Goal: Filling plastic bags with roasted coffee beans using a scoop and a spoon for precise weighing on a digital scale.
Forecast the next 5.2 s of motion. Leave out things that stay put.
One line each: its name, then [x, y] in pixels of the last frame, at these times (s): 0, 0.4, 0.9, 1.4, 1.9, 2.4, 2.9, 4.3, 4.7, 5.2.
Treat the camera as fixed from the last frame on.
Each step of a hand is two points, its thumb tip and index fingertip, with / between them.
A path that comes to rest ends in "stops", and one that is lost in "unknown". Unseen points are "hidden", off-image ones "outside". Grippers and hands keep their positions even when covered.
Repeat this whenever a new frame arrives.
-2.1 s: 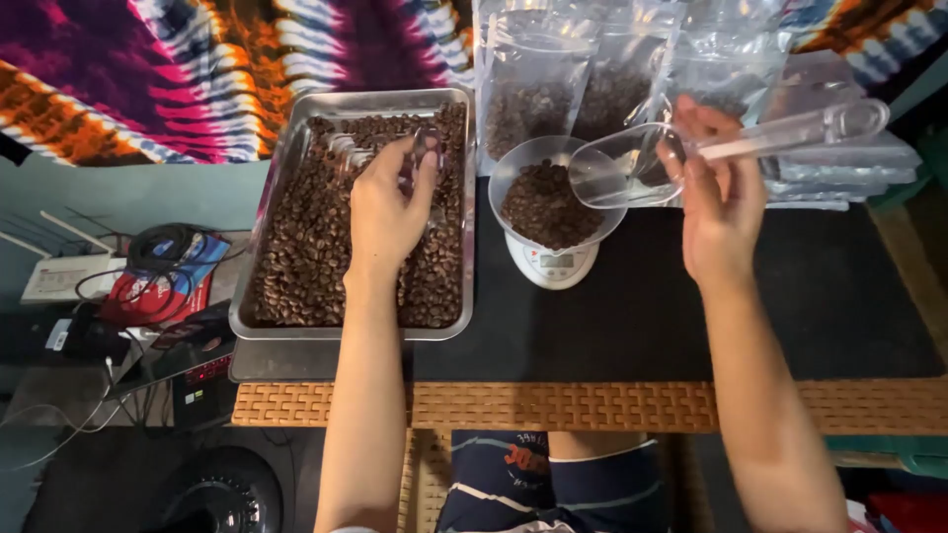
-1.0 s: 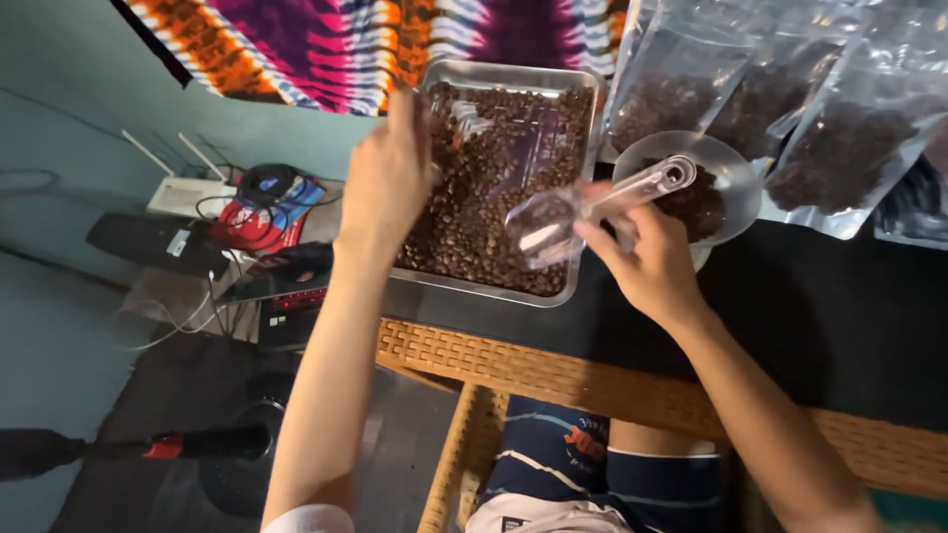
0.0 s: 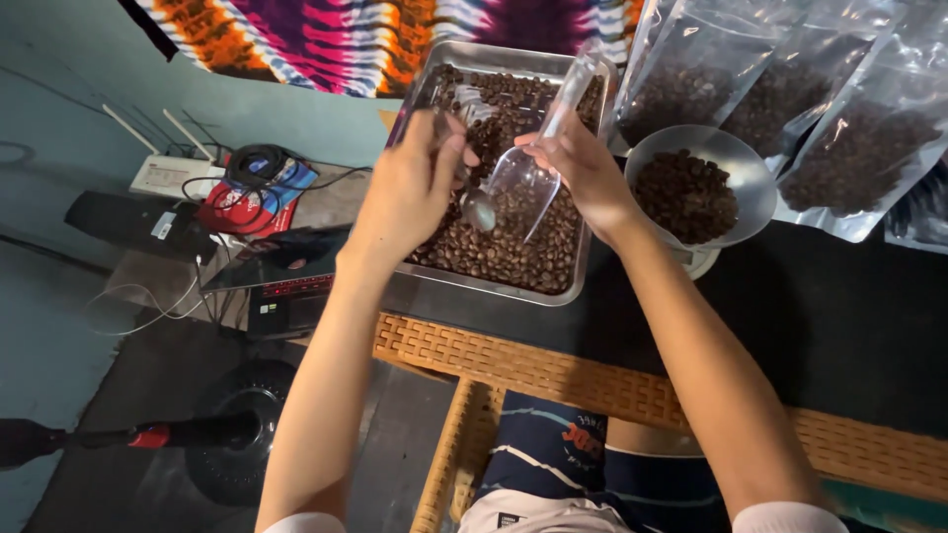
clear plastic scoop: [539, 154] [539, 163] [534, 170] [526, 174] [518, 179] [521, 178] [525, 146] [847, 146] [843, 148] [854, 145]
metal spoon: [467, 184] [493, 221] [507, 221] [518, 224] [526, 233] [511, 198] [394, 120] [636, 120] [543, 139] [610, 242]
left hand: [456, 142]/[458, 136] [486, 179]/[492, 171] [494, 175]/[501, 168] [516, 189]/[519, 181] [518, 197]/[523, 191] [506, 167]/[513, 157] [351, 113]/[349, 108] [609, 98]/[604, 95] [545, 126]/[530, 132] [607, 270]/[619, 261]
right hand: [542, 133]/[551, 91] [539, 148]/[534, 124] [529, 151]/[528, 137] [508, 161]/[499, 143] [514, 172]/[499, 151] [515, 154]/[510, 145] [525, 99]/[520, 108] [908, 144]/[894, 148] [908, 145]/[901, 152] [915, 149]/[910, 149]

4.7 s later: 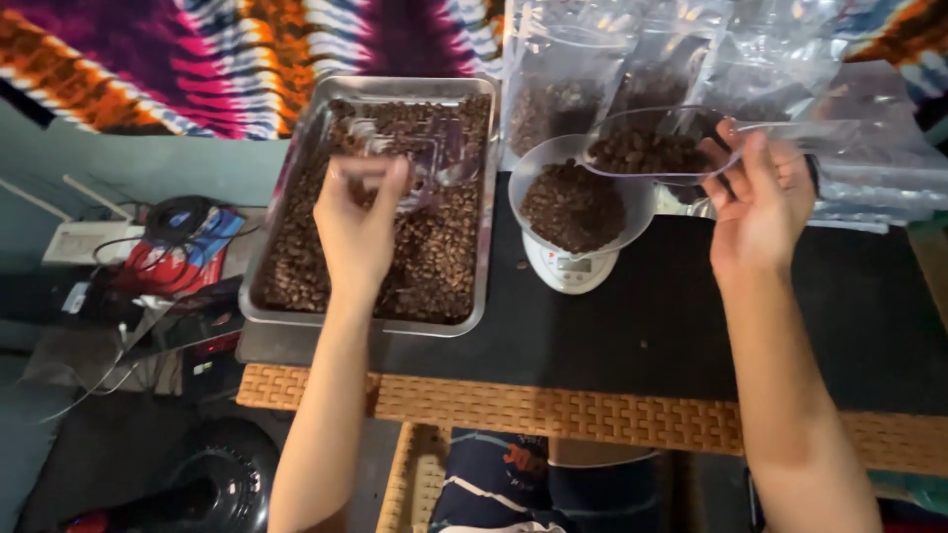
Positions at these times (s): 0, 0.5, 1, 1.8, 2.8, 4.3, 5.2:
clear plastic scoop: [704, 144] [712, 140] [746, 130] [709, 141] [704, 141] [703, 145] [712, 144]
metal spoon: [400, 178] [472, 274] [672, 301] [665, 273] stops
left hand: [399, 164]/[389, 172] [482, 302]/[488, 292] [660, 332]/[713, 327] [657, 356]/[651, 332] [525, 273]/[513, 252] [472, 343]/[492, 305] [573, 235]/[571, 226]
right hand: [756, 135]/[754, 142] [762, 138]/[761, 138] [800, 130]/[795, 130] [759, 130]/[756, 142] [757, 135]/[754, 138] [753, 138]/[752, 135] [762, 136]/[754, 139]

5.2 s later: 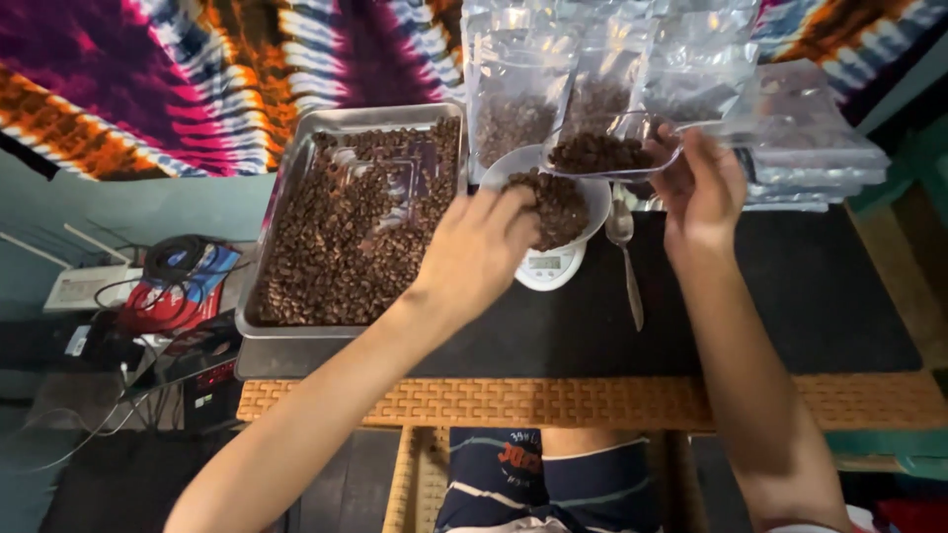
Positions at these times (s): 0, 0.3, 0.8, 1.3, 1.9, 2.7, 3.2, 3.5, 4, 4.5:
clear plastic scoop: [655, 142] [654, 145] [641, 148] [639, 151] [660, 152] [680, 146] [663, 139] [635, 148] [641, 161] [663, 154]
left hand: [533, 230]/[530, 221] [526, 185]/[522, 182] [518, 176]/[517, 161] [495, 168]/[495, 159] [499, 173]/[497, 164] [496, 173]/[498, 167] stops
right hand: [695, 131]/[692, 135] [695, 126]/[695, 133] [675, 130]/[681, 141] [670, 138]/[679, 149] [694, 127]/[700, 140] [710, 128]/[719, 152] [690, 133]/[704, 148] [655, 139]/[677, 146] [661, 139]/[679, 143] [690, 128]/[706, 144]

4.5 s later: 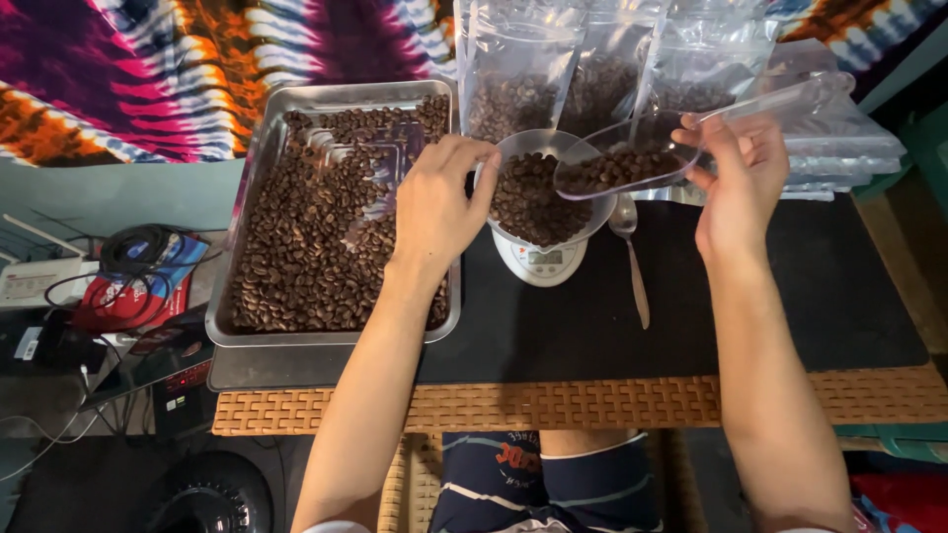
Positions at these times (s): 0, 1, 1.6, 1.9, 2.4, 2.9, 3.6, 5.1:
clear plastic scoop: [677, 144] [682, 129] [637, 146] [656, 153] [697, 137] [709, 130] [629, 142] [712, 134]
right hand: [708, 116]/[725, 134] [701, 124]/[718, 133] [661, 131]/[676, 136] [682, 127]/[697, 136] [729, 114]/[746, 128] [738, 113]/[753, 129] [644, 132]/[665, 135] [737, 109]/[759, 123]

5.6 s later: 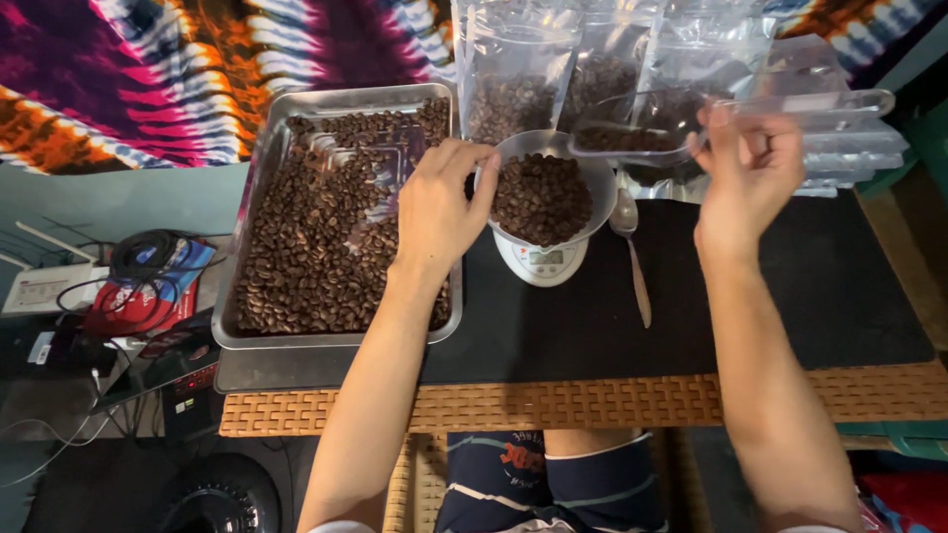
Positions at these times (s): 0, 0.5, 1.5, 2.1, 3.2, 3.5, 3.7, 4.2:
clear plastic scoop: [696, 121] [646, 145] [714, 132] [691, 136] [646, 143] [484, 194] [405, 197] [381, 169]
left hand: [492, 161]/[495, 155] [489, 160]/[492, 155] [488, 159]/[490, 154] [491, 160]/[492, 154] [484, 150]/[476, 115] [446, 207]/[456, 166] [362, 201]/[384, 195] [358, 159]/[356, 160]
right hand: [717, 114]/[737, 121] [673, 126]/[687, 135] [737, 111]/[764, 109] [691, 145]/[720, 116] [711, 114]/[730, 101] [492, 144]/[501, 97] [418, 171]/[439, 115] [530, 249]/[528, 216]

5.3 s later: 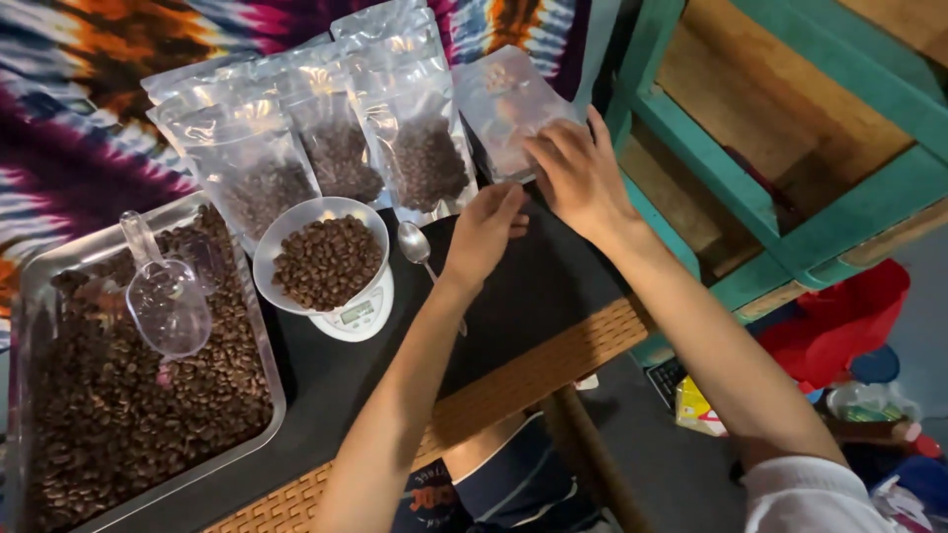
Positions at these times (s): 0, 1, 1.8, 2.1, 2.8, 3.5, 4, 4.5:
empty silver and clear zip pouch: [514, 107] [562, 248] [390, 380] [347, 388] [340, 415] [325, 425] [345, 435] [357, 406]
left hand: [520, 184]/[519, 187] [497, 244]/[459, 211] [374, 332]/[384, 314] [294, 349]/[359, 301] [344, 358]/[341, 345] [349, 358]/[318, 372] [375, 375]/[378, 313] [394, 364]/[409, 323]
right hand: [535, 164]/[523, 141] [603, 236]/[599, 221] [403, 279]/[394, 275] [374, 285]/[361, 271] [384, 333]/[391, 319] [350, 361]/[367, 351] [357, 383]/[370, 362] [431, 301]/[453, 281]

